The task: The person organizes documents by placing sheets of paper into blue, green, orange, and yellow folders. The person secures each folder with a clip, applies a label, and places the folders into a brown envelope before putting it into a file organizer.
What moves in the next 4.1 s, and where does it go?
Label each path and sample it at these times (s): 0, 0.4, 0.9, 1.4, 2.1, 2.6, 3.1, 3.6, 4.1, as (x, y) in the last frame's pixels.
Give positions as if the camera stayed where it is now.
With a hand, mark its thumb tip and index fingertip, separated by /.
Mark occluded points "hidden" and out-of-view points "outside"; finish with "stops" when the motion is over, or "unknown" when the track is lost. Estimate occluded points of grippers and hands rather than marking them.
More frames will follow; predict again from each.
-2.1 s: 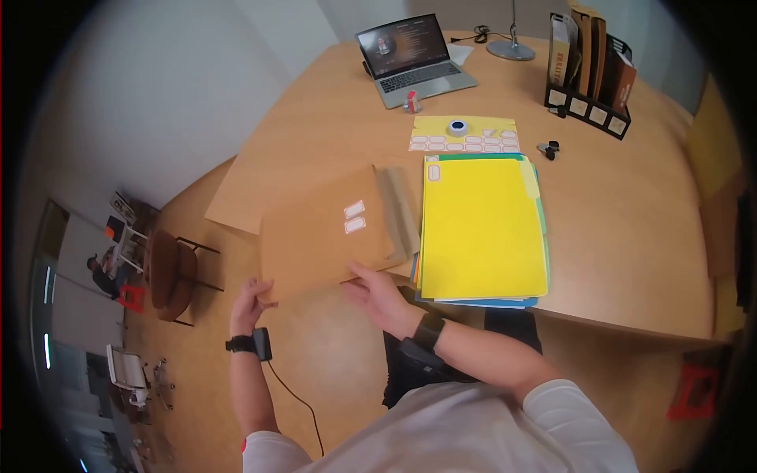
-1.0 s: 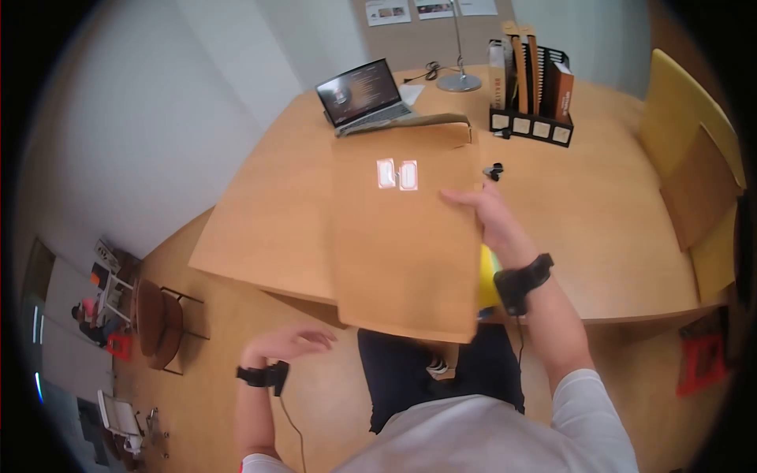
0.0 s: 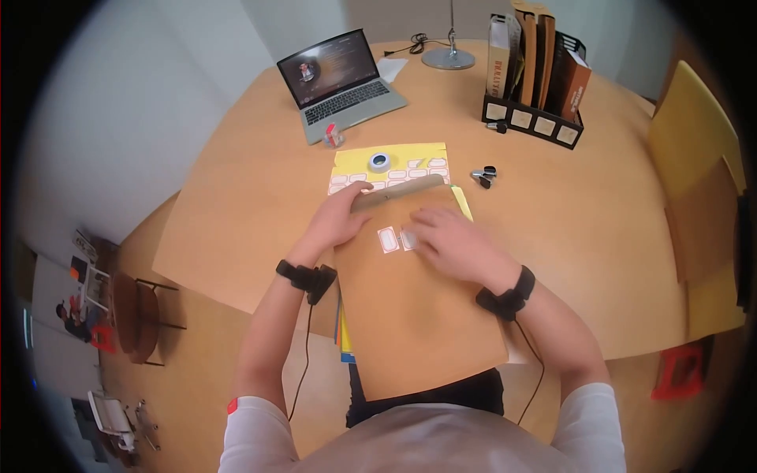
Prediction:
brown envelope with two white labels: (418, 290) (415, 307) (421, 312) (418, 308) (418, 316) stops
left hand: (366, 211)/(369, 197) (377, 234)/(385, 225) (368, 258)/(382, 241) (349, 230)/(347, 225) (358, 250)/(361, 213) (362, 259)/(397, 236) (361, 252)/(394, 240) (360, 252)/(392, 241) (367, 252)/(395, 241)
right hand: (422, 244)/(414, 228) (416, 239)/(410, 228) (386, 222)/(386, 210) (387, 230)/(386, 226) (401, 246)/(406, 242) (398, 285)/(400, 281) (413, 268)/(408, 266) (406, 248)/(406, 249) (439, 262)/(436, 250)

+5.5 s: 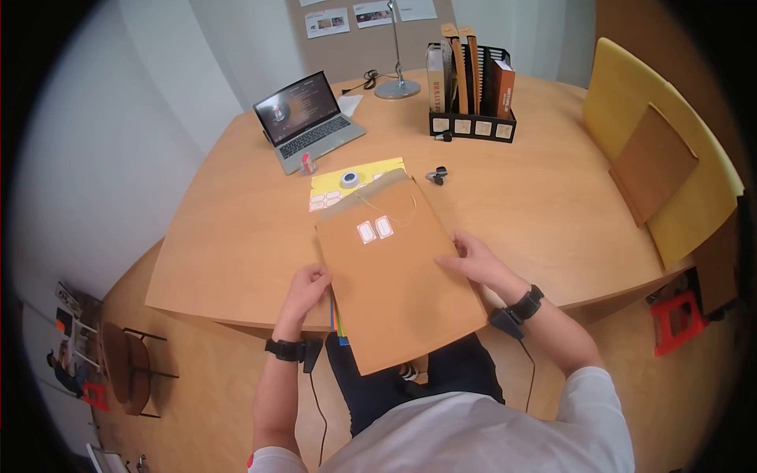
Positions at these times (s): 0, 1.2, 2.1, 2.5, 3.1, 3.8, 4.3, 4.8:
brown envelope with two white labels: (396, 272) (541, 126) (498, 60) (510, 50) (488, 50) (498, 56) (493, 53) (488, 70)
left hand: (332, 269)/(329, 284) (289, 223)/(294, 231) (293, 234)/(296, 242) stops
right hand: (438, 259)/(443, 251) (582, 139)/(581, 129) (522, 54)/(523, 53) (529, 50)/(532, 49) (494, 53)/(501, 53) (491, 68)/(497, 67) (487, 80)/(490, 77) (481, 101)/(486, 96)

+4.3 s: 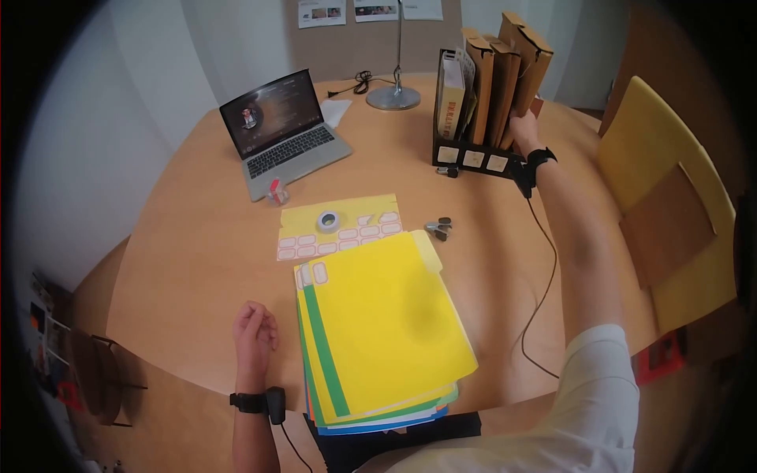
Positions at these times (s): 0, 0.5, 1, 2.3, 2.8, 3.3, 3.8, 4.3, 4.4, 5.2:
brown envelope with two white labels: (528, 77) (519, 99) (530, 117) stops
plain brown envelope: (483, 95) (483, 95) (481, 87) (347, 324) (221, 331) (220, 320) (216, 354) (222, 359) (221, 360) (214, 364)
yellow labeled folder: (390, 317) (390, 317) (390, 317) (390, 317) (390, 317) (392, 330) (383, 361) (383, 334) (381, 335) (435, 342)
left hand: (258, 307)/(263, 314) (257, 306)/(262, 315) (258, 308)/(263, 316) (236, 359)/(245, 334) (162, 362)/(168, 355) (166, 346)/(156, 332) (282, 369)/(278, 344) (274, 395)/(288, 371) (269, 396)/(285, 373) (252, 395)/(240, 370)
right hand: (512, 107)/(514, 104) (501, 133)/(506, 126) (480, 106)/(494, 95) (418, 391)/(407, 386) (483, 346)/(483, 333) (462, 360)/(476, 362) (477, 374)/(485, 375) (430, 293)/(437, 248) (429, 295)/(437, 250) (538, 335)/(533, 309)

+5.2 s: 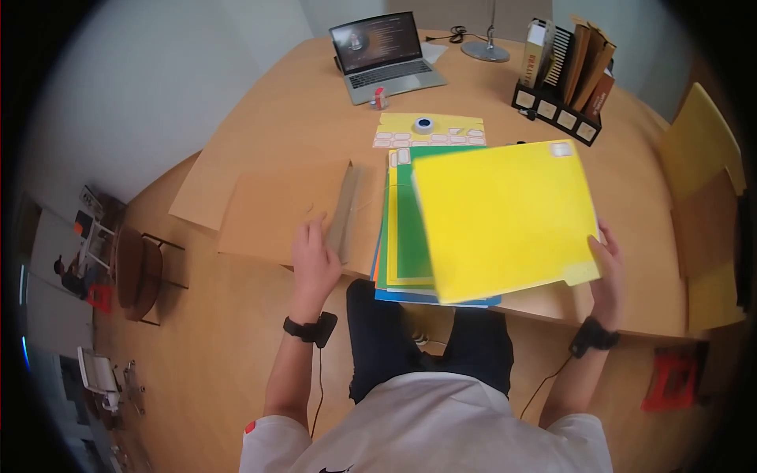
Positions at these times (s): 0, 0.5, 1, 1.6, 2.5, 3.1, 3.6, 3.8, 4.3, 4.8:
yellow labeled folder: (506, 219) (433, 226) (417, 217) (371, 225) (368, 229) (365, 229) (355, 229) (348, 230) (358, 229) (358, 229)
green labeled folder: (410, 225) (410, 225) (410, 225) (410, 225) (410, 225) (410, 225) (410, 225) (410, 225) (410, 225) (456, 215)
left hand: (324, 246)/(323, 216) (325, 243)/(324, 222) (337, 251)/(342, 236) (341, 249)/(347, 234) (351, 292)/(345, 272) (329, 288)/(345, 277) (316, 287)/(325, 280) (321, 288)/(329, 282) (337, 283)/(333, 275) (340, 253)/(331, 254)
right hand: (591, 237)/(588, 218) (516, 234)/(516, 215) (481, 234)/(487, 212) (390, 253)/(393, 220) (380, 276)/(369, 269) (377, 278)/(363, 264) (364, 279)/(347, 261) (346, 280)/(337, 262) (487, 211)/(484, 199) (500, 212)/(515, 213)

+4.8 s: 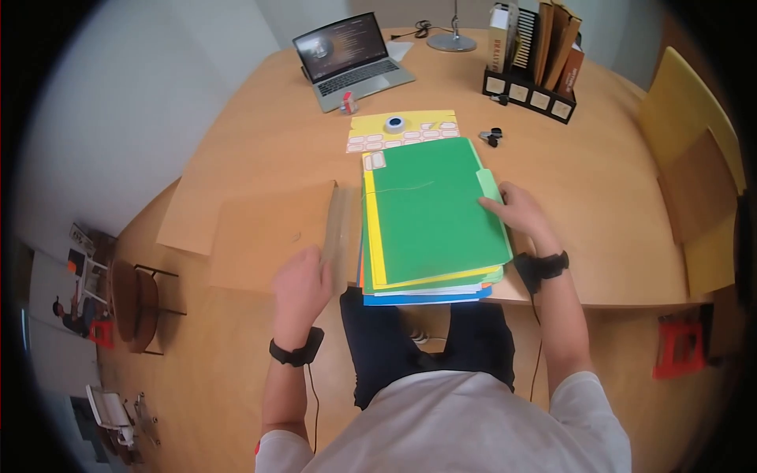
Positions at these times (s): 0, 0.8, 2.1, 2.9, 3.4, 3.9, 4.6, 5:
plain brown envelope: (276, 236) (278, 236) (271, 244) (268, 250) (268, 250) (268, 249) (278, 251) (278, 249)
green labeled folder: (438, 210) (472, 225) (388, 228) (370, 233) (356, 243) (327, 251) (314, 256) (314, 256)
yellow labeled folder: (375, 239) (375, 239) (375, 239) (375, 239) (375, 239) (375, 239) (375, 239) (429, 215)
left hand: (323, 263)/(314, 265) (311, 258)/(307, 266) (317, 257)/(311, 265) (310, 260)/(305, 270) stops
right hand: (480, 202)/(496, 201) (530, 215)/(522, 217) (360, 288)/(354, 281) (410, 267)/(404, 270) (400, 283)/(409, 244) (342, 300)/(346, 255) (372, 310)/(360, 271) (475, 231)/(503, 222)

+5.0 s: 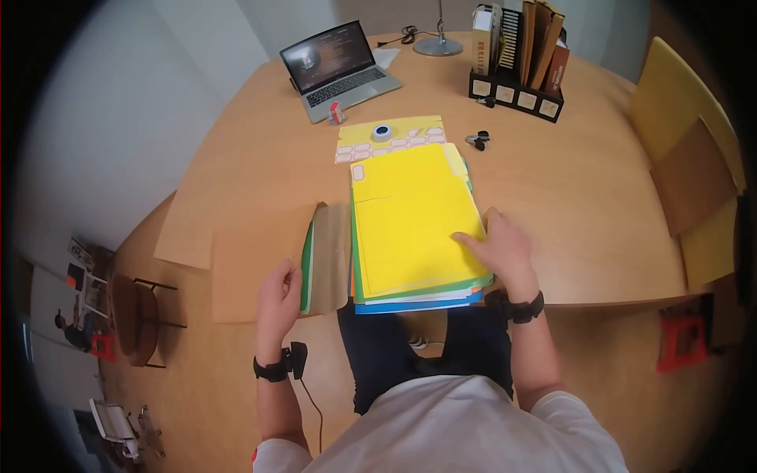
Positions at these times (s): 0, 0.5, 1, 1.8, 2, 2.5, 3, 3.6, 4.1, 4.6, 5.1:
yellow labeled folder: (416, 221) (447, 188) (422, 221) (415, 243) (411, 251) (384, 243) (365, 251) (337, 257) (330, 257) (341, 253) (335, 256)
right hand: (461, 235)/(490, 225) (514, 211)/(515, 203) (477, 233)/(476, 221) (461, 249)/(455, 241) (451, 251)/(447, 243) (403, 256)/(394, 255) (359, 302)/(355, 290) (377, 291)/(383, 254) (366, 293)/(370, 257) (373, 304)/(380, 267) (360, 306)/(371, 270)

